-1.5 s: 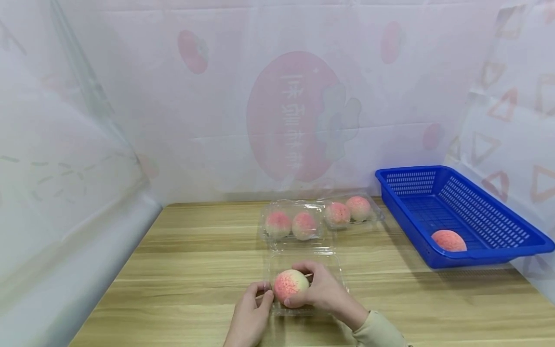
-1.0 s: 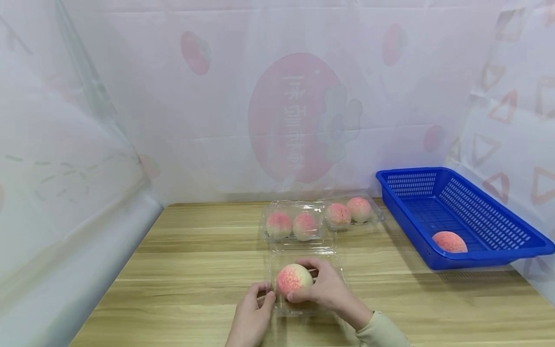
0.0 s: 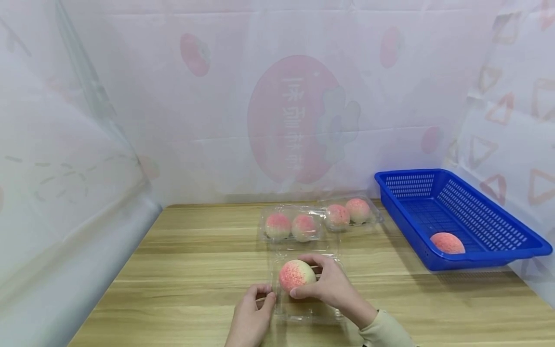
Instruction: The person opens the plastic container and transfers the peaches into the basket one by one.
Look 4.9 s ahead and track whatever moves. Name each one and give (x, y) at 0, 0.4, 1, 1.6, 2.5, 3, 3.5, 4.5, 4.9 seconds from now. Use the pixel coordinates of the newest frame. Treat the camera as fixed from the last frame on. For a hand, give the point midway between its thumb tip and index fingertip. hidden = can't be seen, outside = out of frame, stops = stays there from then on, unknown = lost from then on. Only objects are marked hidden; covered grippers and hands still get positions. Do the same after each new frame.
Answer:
pink and yellow peach: (297, 278) (297, 279) (306, 277) (350, 263) (447, 223) (456, 232) (450, 235) stops
left hand: (268, 289) (269, 294) (269, 296) (272, 298) stops
right hand: (286, 275) (287, 276) (296, 273) (340, 259) (439, 217) (450, 227) (441, 231) (443, 229) (454, 223)

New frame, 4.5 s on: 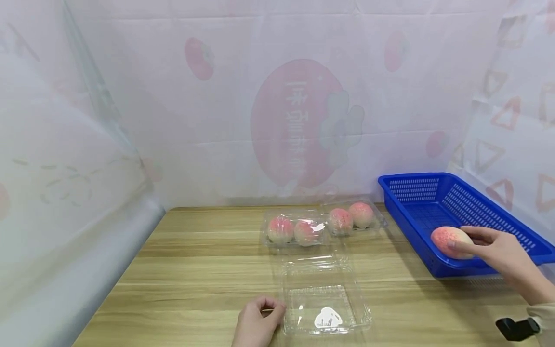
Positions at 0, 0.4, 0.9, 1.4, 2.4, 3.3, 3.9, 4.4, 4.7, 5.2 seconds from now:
clear plastic clamshell container: (321, 293) (321, 292) (320, 293) (320, 292) (320, 292) (321, 292) (322, 291) (319, 281) stops
right hand: (449, 234) (459, 229) (458, 222) (425, 229) (352, 258) (357, 268) (353, 275) (350, 282) stops

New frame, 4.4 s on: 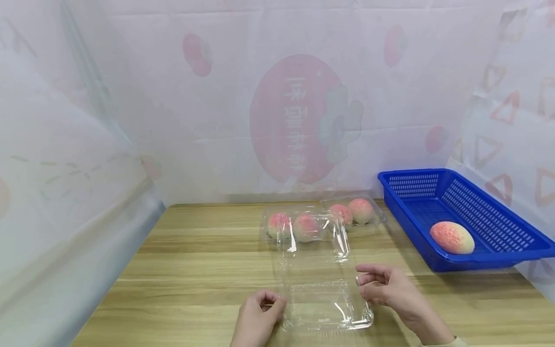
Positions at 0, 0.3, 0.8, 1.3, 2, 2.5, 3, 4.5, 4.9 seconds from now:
clear plastic clamshell container: (319, 278) (319, 276) (318, 277) (316, 277) (317, 275) (316, 284) (304, 280) (219, 254) (215, 250)
left hand: (277, 299) (277, 298) (276, 294) (273, 293) (272, 290) (270, 286) (259, 282) (179, 257) (175, 253)
right hand: (350, 278) (350, 278) (349, 280) (346, 281) (346, 281) (344, 278) (334, 276) (243, 257) (237, 257)

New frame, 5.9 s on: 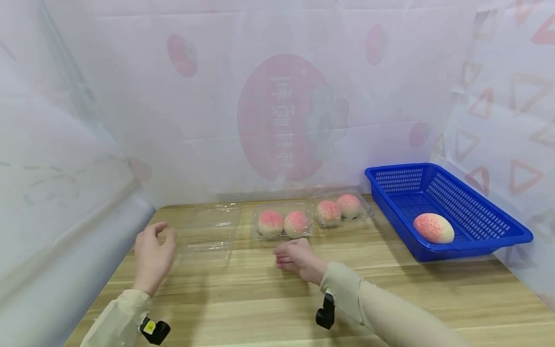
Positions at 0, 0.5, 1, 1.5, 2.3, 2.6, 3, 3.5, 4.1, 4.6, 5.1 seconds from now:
clear plastic clamshell container: (284, 223) (284, 223) (284, 223) (284, 223) (282, 223) (282, 223) (282, 225) (282, 228) (283, 232) (288, 246) (289, 259)
left hand: (163, 225) (214, 219) (245, 232) (244, 230) (247, 230) (247, 232) (246, 231) (246, 236) (243, 240) (244, 256) (246, 269)
right hand: (266, 249) (304, 234) (314, 225) (310, 226) (302, 230) (302, 231) (301, 233) (301, 235) (306, 243) (315, 257) (317, 271)

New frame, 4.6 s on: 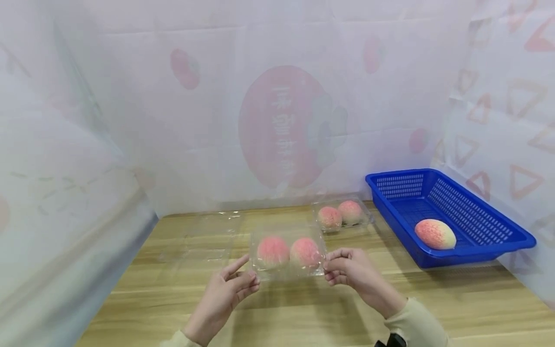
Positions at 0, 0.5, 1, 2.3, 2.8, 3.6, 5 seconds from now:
clear plastic clamshell container: (289, 254) (291, 266) (287, 276) stops
left hand: (246, 263) (247, 277) (245, 286) (244, 288) (242, 285) (240, 278) (255, 282)
right hand: (317, 264) (319, 279) (314, 286) (313, 287) (315, 284) (285, 274) (280, 285)

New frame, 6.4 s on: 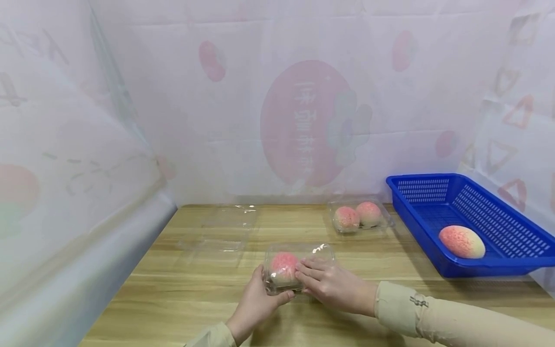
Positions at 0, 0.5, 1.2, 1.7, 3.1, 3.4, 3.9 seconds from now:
right hand: (291, 281) (291, 280) (292, 278) (292, 278) (292, 261) (291, 248) (290, 241)

